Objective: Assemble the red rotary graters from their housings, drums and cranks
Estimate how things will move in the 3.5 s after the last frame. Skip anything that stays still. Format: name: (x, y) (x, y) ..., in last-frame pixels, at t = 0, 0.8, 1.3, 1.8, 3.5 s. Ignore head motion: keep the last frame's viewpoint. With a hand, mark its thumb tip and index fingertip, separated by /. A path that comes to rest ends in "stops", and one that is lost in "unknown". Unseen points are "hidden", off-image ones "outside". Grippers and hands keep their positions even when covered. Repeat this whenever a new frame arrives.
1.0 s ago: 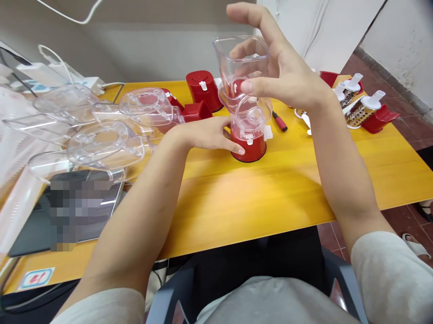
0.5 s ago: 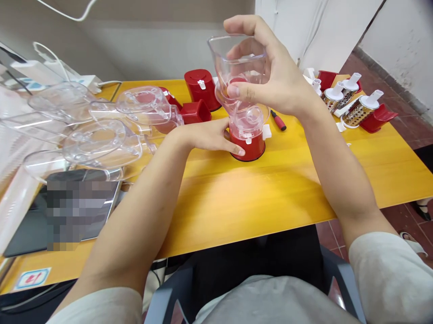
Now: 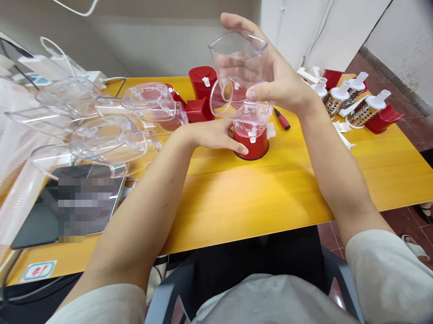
clear plastic grater housing: (239, 79) (246, 80) (250, 81) (252, 83) hidden
left hand: (251, 154)/(258, 128) (253, 153)/(259, 125) (255, 152)/(257, 111) (263, 132)/(250, 66) unknown
right hand: (243, 100)/(217, 26) (224, 99)/(246, 53) (227, 95)/(245, 51) (261, 101)/(263, 63) (404, 28)/outside

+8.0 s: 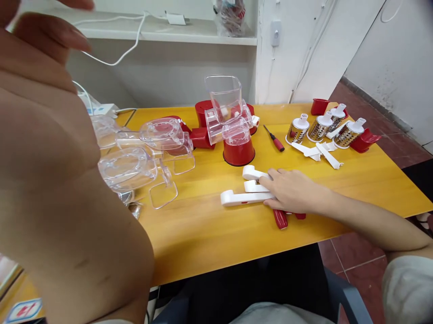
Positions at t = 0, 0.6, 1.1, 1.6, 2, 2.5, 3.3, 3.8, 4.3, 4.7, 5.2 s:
white crank with red grip: hidden hidden hidden hidden hidden hidden (334, 100) (250, 167) (245, 190) (247, 177) (247, 176)
white plastic crank cover: hidden hidden hidden hidden hidden hidden hidden (303, 156) (298, 149) (302, 134) (262, 178)

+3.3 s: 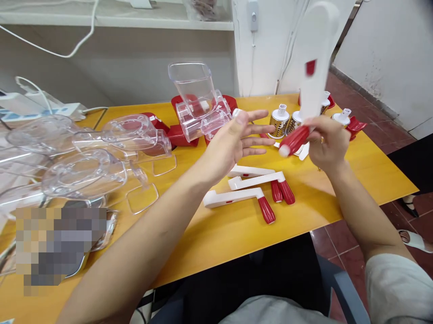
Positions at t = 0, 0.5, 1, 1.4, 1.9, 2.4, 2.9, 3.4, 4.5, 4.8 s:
white crank with red grip: (313, 86) (227, 163) (223, 188) (225, 174) (226, 174) (228, 177) (228, 179) stops
white plastic crank cover: hidden (289, 149) (284, 142) (281, 125) (239, 174) (241, 171) (238, 175) stops
left hand: (257, 106)/(270, 116) (246, 161)/(249, 137) (229, 180)/(244, 147) (238, 180)/(231, 141) (248, 177)/(231, 152) (258, 184)/(236, 168) (257, 187)/(236, 170) (248, 183)/(244, 171) (238, 171)/(246, 159) (246, 175)/(248, 163)
right hand: (306, 128)/(295, 122) (281, 138)/(282, 135) (281, 146)/(288, 145) (279, 113)/(283, 106) (245, 174)/(239, 170) (245, 183)/(236, 168) (245, 187)/(233, 172) (249, 186)/(235, 171) (244, 186)/(233, 172) (243, 187)/(232, 170)

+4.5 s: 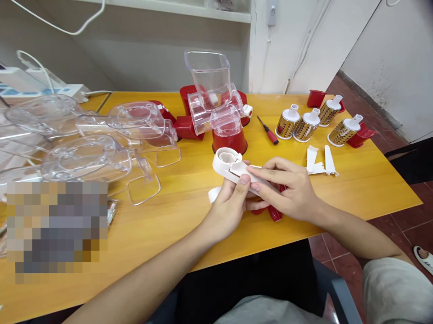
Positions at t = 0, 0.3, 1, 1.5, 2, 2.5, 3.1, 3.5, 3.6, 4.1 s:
white crank with red grip: (242, 177) (241, 178) (241, 178) (241, 179) (240, 180) (241, 178) (245, 188) (252, 194) (255, 197) (251, 198)
white plastic crank cover: (249, 175) (248, 175) (247, 175) (249, 175) (248, 177) (248, 177) (253, 193) (262, 201) stops
left hand: (251, 170)/(255, 158) (258, 175)/(256, 162) (258, 175)/(260, 165) (258, 177)/(258, 165) (258, 176)/(259, 165) (255, 171)/(257, 165) (262, 175)/(257, 176) (274, 183)/(264, 191) (277, 187)/(265, 192) (274, 190)/(264, 189)
right hand: (254, 186)/(244, 170) (253, 186)/(243, 168) (254, 187)/(245, 170) (254, 186)/(245, 169) (255, 188)/(244, 171) (247, 195)/(241, 177) (256, 181)/(252, 168) (255, 180)/(247, 171) (256, 180)/(249, 175) (257, 176)/(252, 173)

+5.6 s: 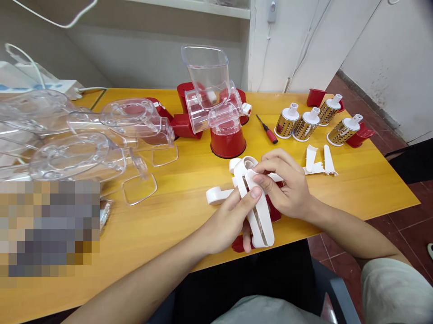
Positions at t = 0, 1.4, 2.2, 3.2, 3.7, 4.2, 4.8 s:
white crank with red grip: (250, 203) (245, 207) (262, 175) (267, 172) (267, 174) (253, 155) (234, 158)
white plastic crank cover: (260, 212) (248, 217) (259, 181) (262, 177) (261, 179) (242, 163) (221, 164)
left hand: (270, 184)/(263, 192) (269, 217)/(259, 210) (271, 199)/(254, 215) (257, 186)/(244, 207) (255, 184)/(239, 208) (245, 169)/(246, 182) (231, 159)/(218, 182)
right hand: (254, 177)/(253, 175) (239, 211)/(241, 192) (255, 177)/(253, 162) (255, 183)/(250, 170) (260, 170)/(263, 157) (307, 131)/(309, 138) (302, 154)/(303, 143)

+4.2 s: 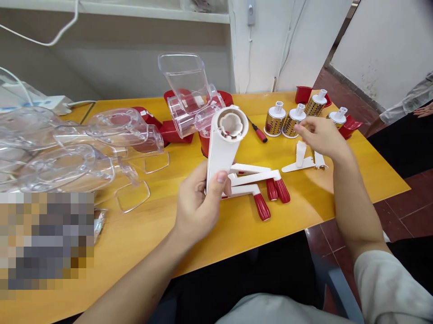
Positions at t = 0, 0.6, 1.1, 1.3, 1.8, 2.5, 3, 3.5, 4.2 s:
white crank with red grip: (223, 153) (195, 155) (177, 181) (159, 209) (166, 222) stops
white crank with red grip: (240, 190) (240, 190) (240, 190) (240, 190) (240, 190) (229, 190) (231, 184) (233, 190) (233, 190)
white plastic crank cover: (222, 162) (196, 164) (177, 190) (162, 216) (170, 209) hidden hidden hidden hidden
white plastic crank cover: (300, 154) (300, 153) (297, 147) (292, 150) (279, 149) (234, 167) (237, 176) (237, 179) (236, 181)
left hand: (225, 168)/(231, 181) (205, 158)/(202, 182) (187, 203)/(179, 211) (168, 224)/(154, 230) (196, 212)/(180, 177) (213, 189)/(218, 178) (222, 188)/(219, 172) (223, 191)/(221, 180) (222, 194)/(215, 184)
right hand: (294, 127)/(297, 134) (292, 150)/(293, 140) (286, 139)/(284, 136) (281, 142)/(276, 137) (274, 145)/(265, 137) (228, 171)/(216, 161) (227, 185)/(218, 174) (231, 181)/(221, 180) (234, 185)/(224, 174)

